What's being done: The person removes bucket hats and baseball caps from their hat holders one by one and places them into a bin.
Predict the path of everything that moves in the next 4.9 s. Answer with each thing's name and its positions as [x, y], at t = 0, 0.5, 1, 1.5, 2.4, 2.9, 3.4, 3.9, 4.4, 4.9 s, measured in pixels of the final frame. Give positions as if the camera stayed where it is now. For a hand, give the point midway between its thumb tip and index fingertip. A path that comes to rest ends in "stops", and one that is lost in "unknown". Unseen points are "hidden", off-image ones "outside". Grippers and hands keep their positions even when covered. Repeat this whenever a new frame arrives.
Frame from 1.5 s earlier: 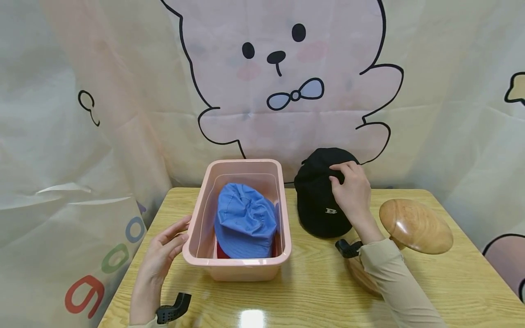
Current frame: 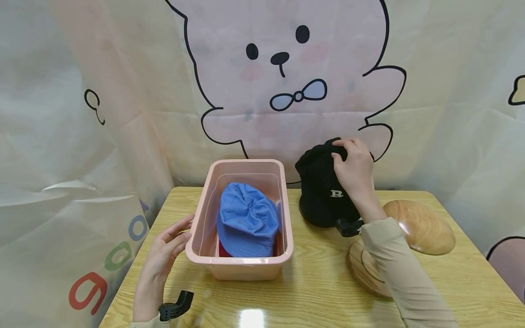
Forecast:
black baseball cap with a white R: [328, 181] [329, 182] [326, 183] [321, 185] [323, 186] [323, 186] [321, 184] [307, 182] [294, 184] [273, 187]
right hand: [338, 148] [344, 147] [344, 146] [342, 144] [342, 144] [341, 142] [339, 137] [329, 131] [310, 132] [288, 134]

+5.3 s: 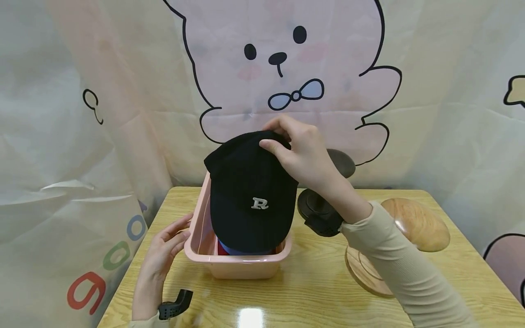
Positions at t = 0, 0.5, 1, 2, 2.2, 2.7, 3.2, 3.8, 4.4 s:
black baseball cap with a white R: [252, 190] [241, 198] [240, 199] [239, 217] [239, 216] [241, 216] [241, 217] [242, 220] hidden
right hand: [265, 138] [249, 149] [247, 152] [242, 179] [241, 179] [243, 178] [238, 200] [239, 212] unknown

